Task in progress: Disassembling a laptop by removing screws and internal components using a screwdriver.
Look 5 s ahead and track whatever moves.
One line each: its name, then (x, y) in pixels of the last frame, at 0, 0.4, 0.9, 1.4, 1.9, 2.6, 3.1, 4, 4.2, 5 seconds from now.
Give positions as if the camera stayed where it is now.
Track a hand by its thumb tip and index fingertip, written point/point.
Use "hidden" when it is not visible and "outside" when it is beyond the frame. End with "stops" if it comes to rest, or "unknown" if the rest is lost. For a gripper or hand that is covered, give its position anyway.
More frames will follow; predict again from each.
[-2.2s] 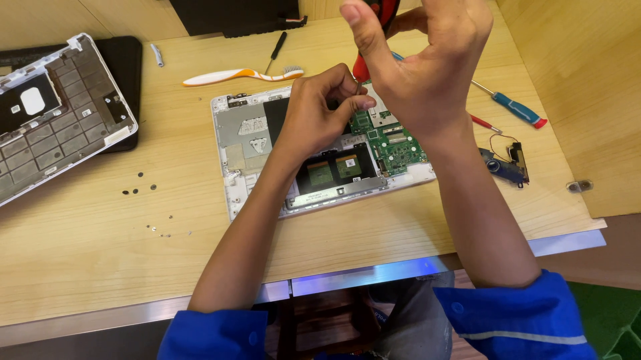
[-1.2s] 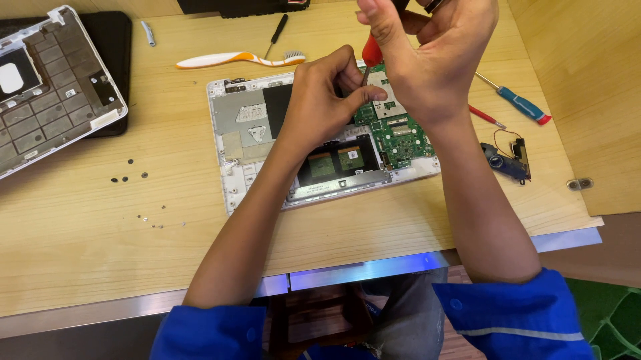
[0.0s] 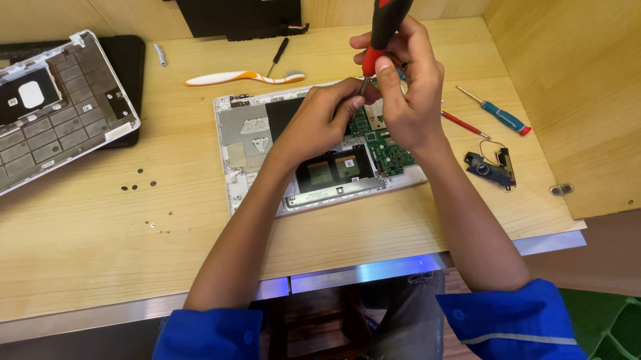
large red and black screwdriver: (379, 42) (390, 48) (394, 44) (359, 39) (387, 33) (466, 11) (484, 6) (450, 11) (445, 9) (448, 16)
small black precision screwdriver: (278, 55) (278, 55) (278, 55) (278, 55) (278, 55) (278, 55) (278, 55) (278, 55) (278, 55) (249, 16)
left hand: (358, 99)/(373, 101) (361, 105)/(349, 105) (364, 104)/(365, 119) (365, 104)/(343, 105) (371, 109)/(354, 92) (346, 86)/(350, 88) (289, 70)/(294, 70) (300, 62)/(302, 62) (263, 70)/(258, 66) (258, 40)/(265, 35)
right hand: (381, 58)/(382, 19) (358, 67)/(367, 27) (366, 66)/(363, 32) (359, 72)/(361, 35) (366, 56)/(376, 32) (440, 19)/outside (458, 13)/outside (423, 28)/(441, 16) (418, 29)/(434, 18) (421, 34)/(438, 24)

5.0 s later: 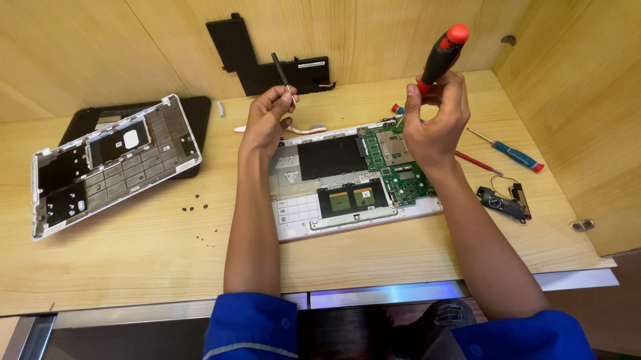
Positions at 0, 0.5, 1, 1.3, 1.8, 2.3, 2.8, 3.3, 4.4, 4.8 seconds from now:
large red and black screwdriver: (434, 70) (428, 70) (428, 72) (433, 69) (464, 63) (487, 72) (502, 82) (527, 83) (493, 98) (477, 101)
small black precision screwdriver: (283, 77) (290, 88) (291, 90) (294, 86) (306, 93) (305, 94) (310, 99) (310, 101) (316, 103) (321, 103)
left hand: (290, 93)/(296, 90) (299, 105)/(301, 110) (301, 109)/(302, 111) (299, 106)/(303, 108) (305, 110)/(306, 112) (309, 113)/(306, 117) (311, 117)/(311, 118) (312, 118)/(311, 119) (317, 121)/(318, 122) (323, 122)/(320, 122)
right hand: (414, 84)/(427, 76) (405, 85)/(418, 74) (404, 85)/(418, 70) (410, 84)/(424, 67) (443, 68)/(459, 52) (472, 75)/(478, 59) (485, 73)/(496, 74) (514, 85)/(537, 76) (490, 122)/(482, 104) (463, 91)/(469, 79)

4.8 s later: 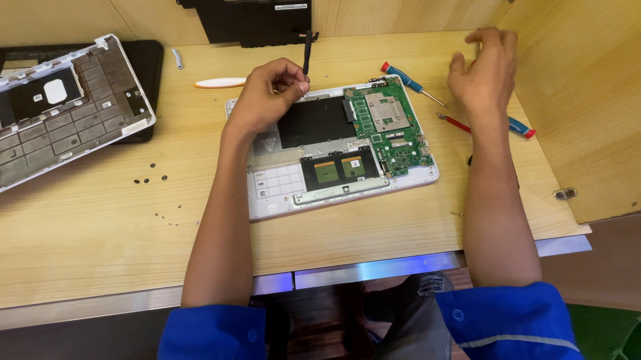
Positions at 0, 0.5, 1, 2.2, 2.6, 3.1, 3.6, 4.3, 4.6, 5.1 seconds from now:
large red and black screwdriver: (472, 68) (454, 71) stops
left hand: (307, 85)/(304, 84) (378, 138)/(379, 132) (394, 169)/(398, 165) (388, 160)/(393, 165) (383, 157)/(390, 159) (386, 160)/(393, 160) (389, 158)/(391, 161) (389, 158)/(390, 161) (386, 157)/(388, 158) (383, 172)/(380, 164)
right hand: (461, 55)/(469, 41) (390, 113)/(387, 115) (414, 167)/(435, 169) (420, 162)/(419, 169) (409, 166)/(401, 171) (416, 169)/(399, 176) (431, 174)/(401, 161) (403, 175)/(407, 161) (420, 172)/(400, 155) (410, 167)/(397, 155)

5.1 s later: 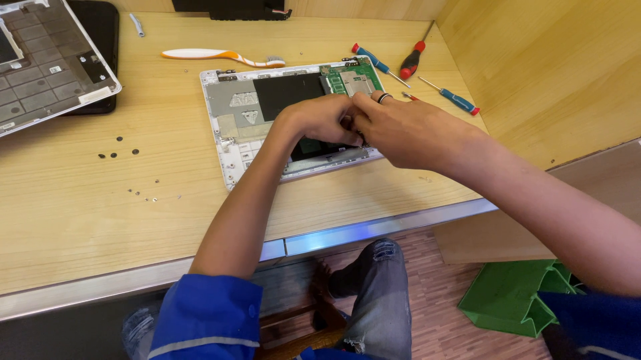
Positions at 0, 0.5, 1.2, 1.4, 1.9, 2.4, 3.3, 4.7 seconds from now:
small black precision screwdriver: hidden (350, 185) (315, 195) (319, 205) (399, 143) (391, 136) hidden hidden
left hand: (359, 144)/(355, 137) (361, 145)/(357, 134) (363, 146)/(367, 142) stops
right hand: (386, 135)/(374, 125) (394, 140)/(367, 126) (336, 215)/(311, 210) (336, 197)/(321, 199) (411, 142)/(410, 135) (397, 135)/(399, 129) (380, 139)/(382, 137) (386, 132)/(398, 133)

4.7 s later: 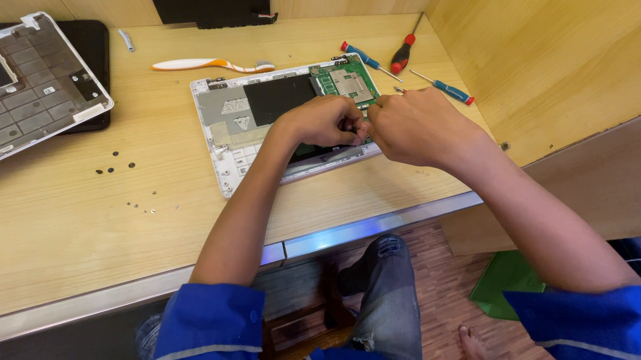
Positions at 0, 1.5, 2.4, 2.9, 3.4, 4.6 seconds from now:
small black precision screwdriver: hidden (403, 111) (396, 149) (409, 142) (421, 125) (418, 121)
left hand: (358, 144)/(361, 140) (356, 139)/(354, 144) (358, 140)/(362, 137) (388, 141)/(389, 142) (347, 73)/(332, 88) (154, 73)/(150, 69)
right hand: (379, 127)/(392, 127) (409, 114)/(411, 108) (392, 153)/(392, 147) (405, 144)/(405, 140) (423, 127)/(425, 129) (422, 125)/(424, 126)

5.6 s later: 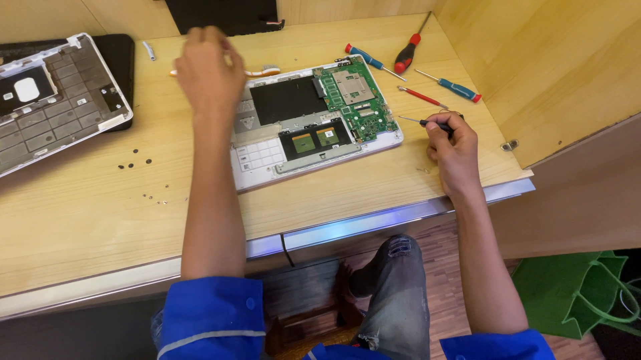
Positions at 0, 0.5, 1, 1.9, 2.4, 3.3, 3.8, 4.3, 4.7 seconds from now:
small black precision screwdriver: (423, 123) (434, 125) (416, 115) (409, 114) (408, 114) (395, 117) (400, 120) hidden hidden
left hand: (225, 51)/(224, 49) (381, 146)/(392, 129) (377, 147)/(392, 130) (378, 146)/(390, 129) (379, 147)/(390, 130) (373, 135)/(383, 126) stops
right hand: (430, 124)/(429, 127) (421, 126)/(425, 123) (411, 119)/(415, 117) (406, 117)/(411, 114) (407, 118)/(412, 115) (398, 111)/(409, 116) (406, 110)/(423, 109) (402, 116)/(415, 111) (402, 115)/(418, 112)

